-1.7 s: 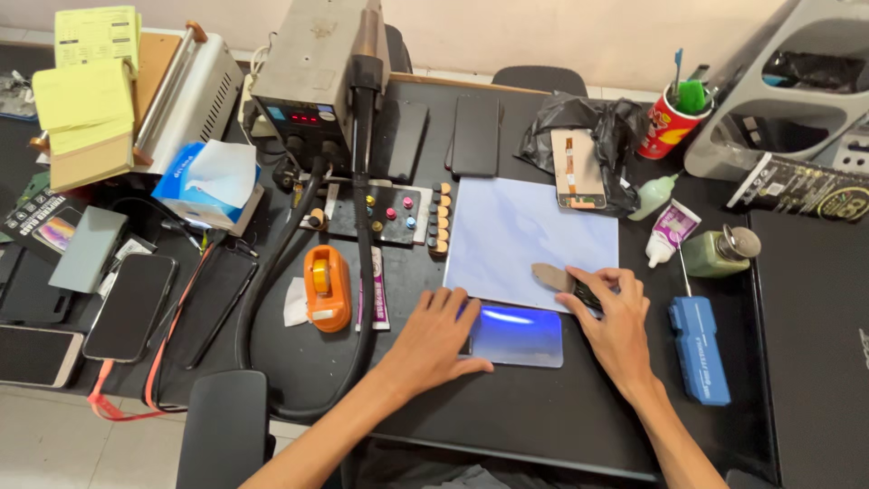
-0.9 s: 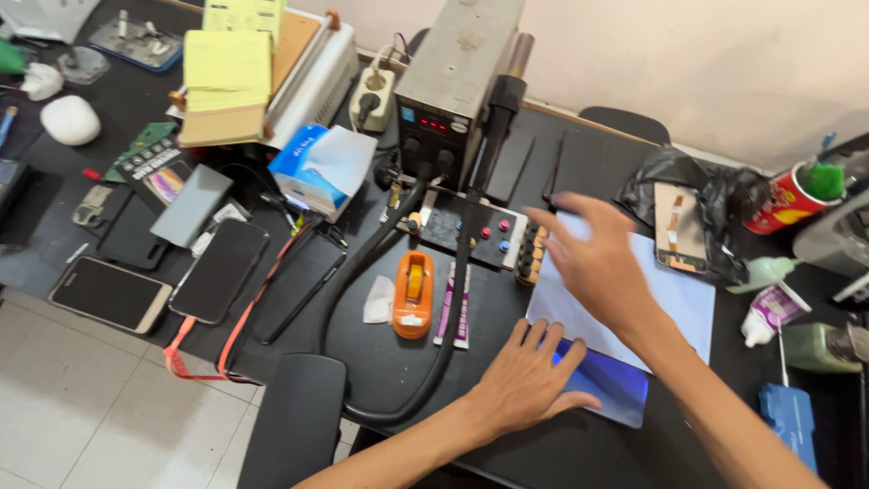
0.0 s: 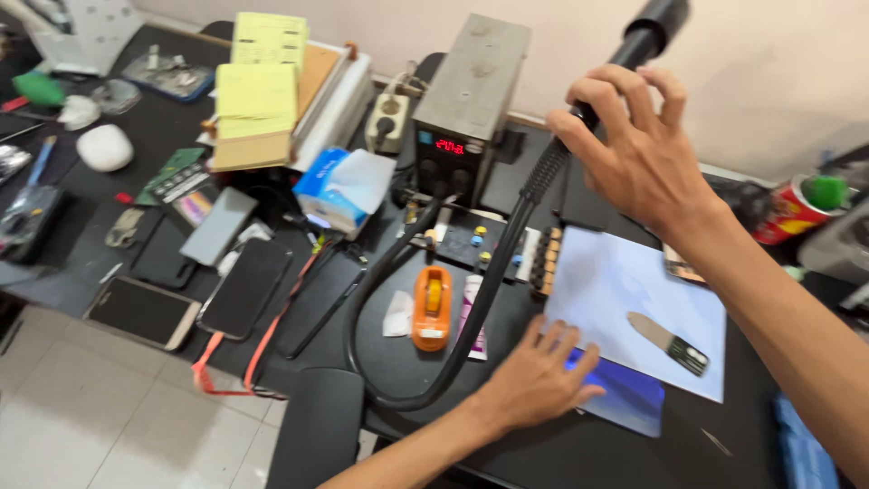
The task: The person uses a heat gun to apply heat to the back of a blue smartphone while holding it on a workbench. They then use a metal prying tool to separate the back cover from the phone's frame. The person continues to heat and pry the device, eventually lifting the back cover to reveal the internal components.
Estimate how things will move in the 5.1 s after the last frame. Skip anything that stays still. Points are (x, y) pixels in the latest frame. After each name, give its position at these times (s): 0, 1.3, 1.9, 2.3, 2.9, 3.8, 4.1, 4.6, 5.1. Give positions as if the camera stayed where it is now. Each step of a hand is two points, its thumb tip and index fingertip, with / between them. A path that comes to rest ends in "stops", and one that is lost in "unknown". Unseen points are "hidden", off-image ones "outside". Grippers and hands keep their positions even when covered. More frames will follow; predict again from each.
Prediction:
black heat gun handpiece with hose: (608, 84) (636, 310) (639, 328) (601, 315) (585, 314) (620, 358) (635, 369) (699, 376) (752, 369)
left hand: (601, 395)/(588, 350) (669, 321)/(662, 291) (677, 349)/(675, 325) (659, 324)/(616, 337) (640, 311)/(602, 335) (681, 351)/(637, 378) (695, 362)/(679, 324) (673, 434)/(703, 332) (568, 343)/(539, 348)
right hand: (582, 127)/(565, 123) (816, 378)/(817, 371) (771, 363)/(776, 358) (769, 362)/(771, 357) (757, 361)/(757, 358) (742, 366)/(742, 360) (674, 404)/(691, 376) (664, 385)/(687, 366) (726, 336)/(729, 376)

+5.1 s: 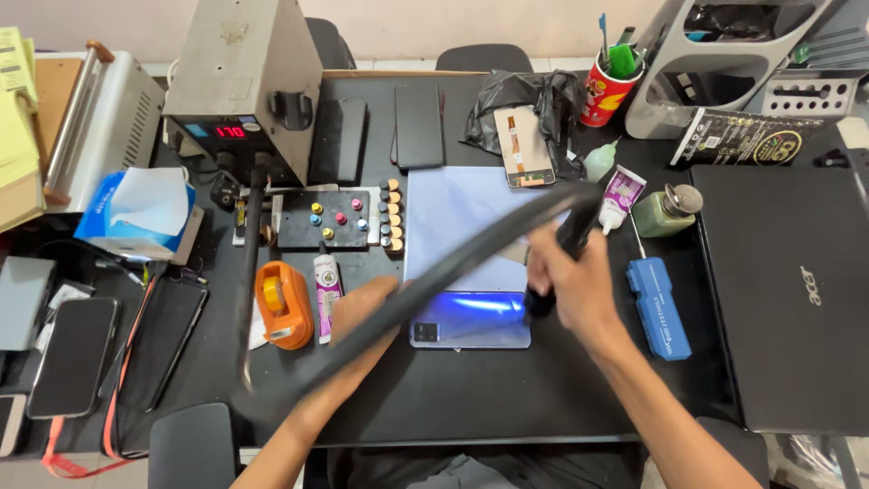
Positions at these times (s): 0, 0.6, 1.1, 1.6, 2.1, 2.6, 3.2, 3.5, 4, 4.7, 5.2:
black heat gun handpiece with hose: (563, 251) (570, 239) (423, 240) (475, 294) (565, 269) (578, 240) (598, 229) (567, 227) (504, 231) (570, 242) (544, 247)
left hand: (413, 286)/(392, 300) (403, 281)/(389, 296) (379, 269)/(371, 272) (385, 274)/(377, 277) (389, 276)/(381, 276) (442, 321)/(436, 320) (707, 418)/(692, 428) (725, 468)/(744, 443) outside/(736, 474) (658, 484)/(674, 471) (429, 356)/(429, 338)
right hand: (530, 230)/(543, 265) (530, 215)/(546, 262) (376, 223)/(408, 268) (427, 282)/(454, 328) (526, 256)/(524, 267) (529, 220)/(555, 257) (544, 223)/(581, 264) (515, 227)/(553, 266) (454, 230)/(495, 267) (525, 230)/(536, 245) (506, 231)/(517, 251)

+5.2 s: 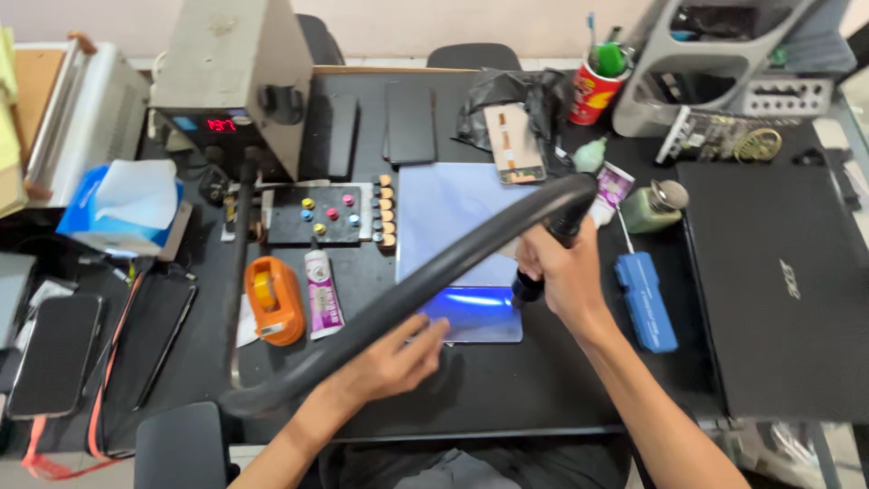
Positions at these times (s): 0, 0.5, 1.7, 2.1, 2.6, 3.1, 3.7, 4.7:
black heat gun handpiece with hose: (557, 238) (484, 242) (496, 295) (531, 276) (532, 259) (512, 260) (447, 272) (438, 288)
left hand: (438, 345)/(439, 327) (388, 273)/(385, 262) (388, 273)/(388, 266) (391, 274)/(389, 267) (395, 279)/(393, 271) (397, 282)/(393, 274) (387, 276)/(383, 273) (388, 275)/(382, 269)
right hand: (519, 222)/(530, 242) (450, 218)/(473, 256) (457, 309)/(475, 310) (488, 293)/(485, 243) (485, 252)/(529, 275) (467, 247)/(491, 277) (400, 263)/(427, 292) (393, 278)/(423, 312)

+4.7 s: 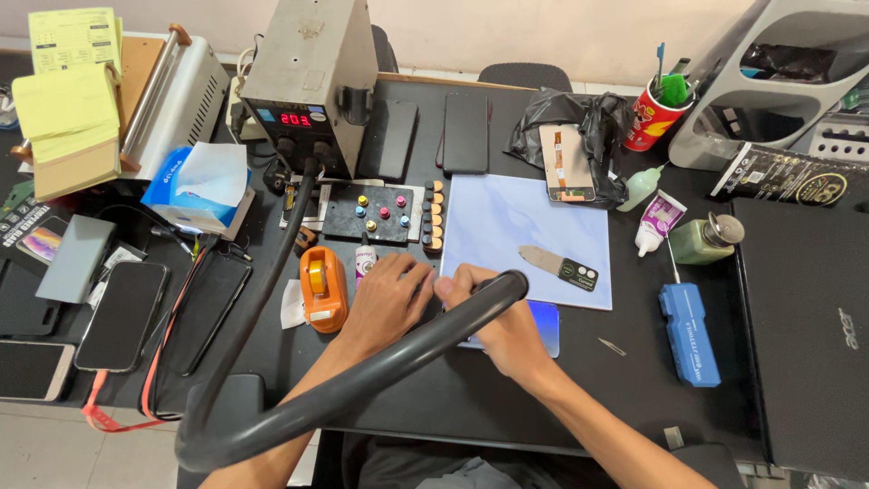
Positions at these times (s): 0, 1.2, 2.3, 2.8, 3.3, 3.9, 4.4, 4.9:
black heat gun handpiece with hose: (486, 296) (570, 281) (523, 311) (535, 300) (579, 272) (574, 271) (555, 281) (507, 281)
right hand: (444, 282)/(469, 319) (531, 278)/(524, 275) (476, 299)/(503, 330) (497, 298)/(495, 305) (536, 264)/(541, 270) (529, 253)/(553, 291) (524, 253)/(539, 293) (471, 262)/(490, 298)

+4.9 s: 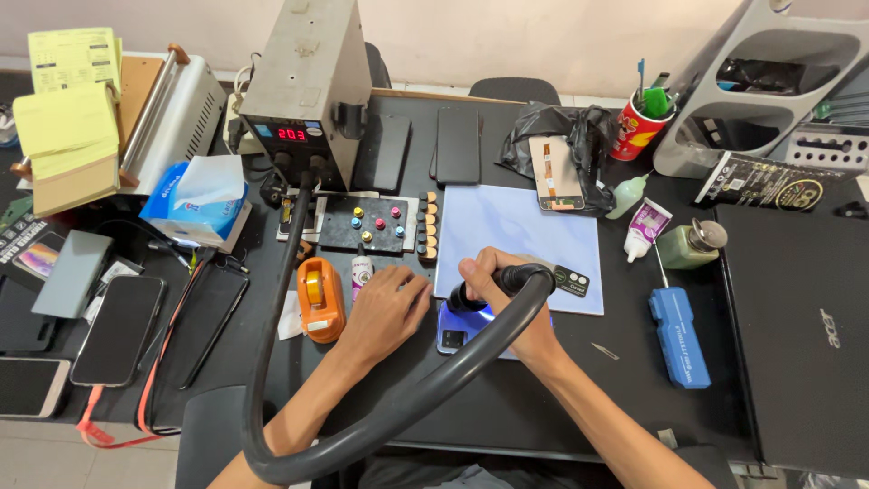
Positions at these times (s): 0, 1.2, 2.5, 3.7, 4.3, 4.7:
black heat gun handpiece with hose: (500, 283) (540, 301) (587, 274) (468, 259) (464, 277) (492, 303)
left hand: (427, 293)/(422, 288) (429, 291)/(424, 285) (498, 320)/(511, 281) (484, 282)/(480, 270) (479, 301)/(476, 295) (511, 325)/(506, 318)
right hand: (464, 264)/(484, 299) (504, 303)/(508, 305) (545, 266)/(548, 263) (540, 289)/(544, 264) (539, 288)/(545, 266) (555, 284)/(560, 262)

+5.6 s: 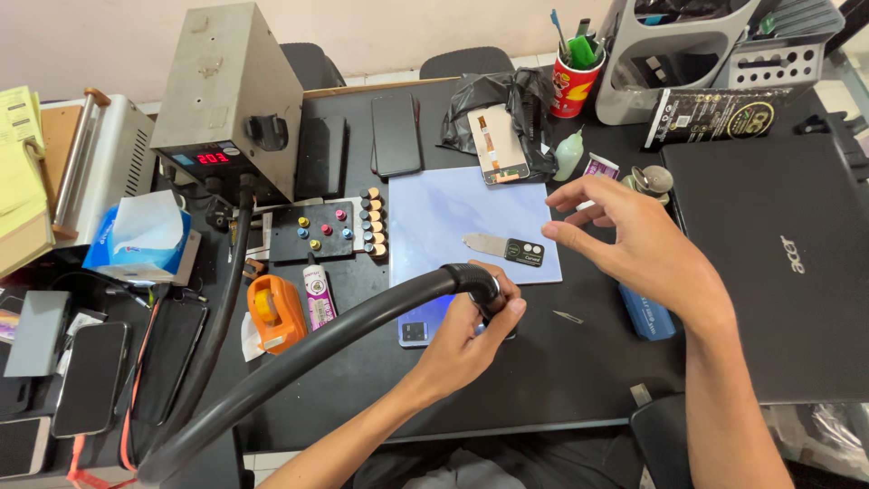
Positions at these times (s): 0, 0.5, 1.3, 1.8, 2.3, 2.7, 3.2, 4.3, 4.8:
black heat gun handpiece with hose: (482, 292) (372, 259) (287, 284) (393, 260) (495, 241) (486, 244) (429, 247) (415, 275) (438, 297)
left hand: (518, 308)/(510, 303) (402, 264)/(390, 250) (321, 288)/(308, 270) (430, 271)/(421, 263) (521, 268)/(507, 258) (515, 258)/(506, 259) (470, 238)/(445, 257) (451, 301)/(414, 308) (480, 326)/(435, 323)
right hand: (547, 233)/(554, 211) (358, 460)/(356, 447) (225, 447)/(280, 435) outside/(364, 475) (716, 276)/(699, 254) (741, 256)/(728, 231) (742, 247)/(731, 223) (760, 249)/(749, 226) (757, 251)/(746, 227)

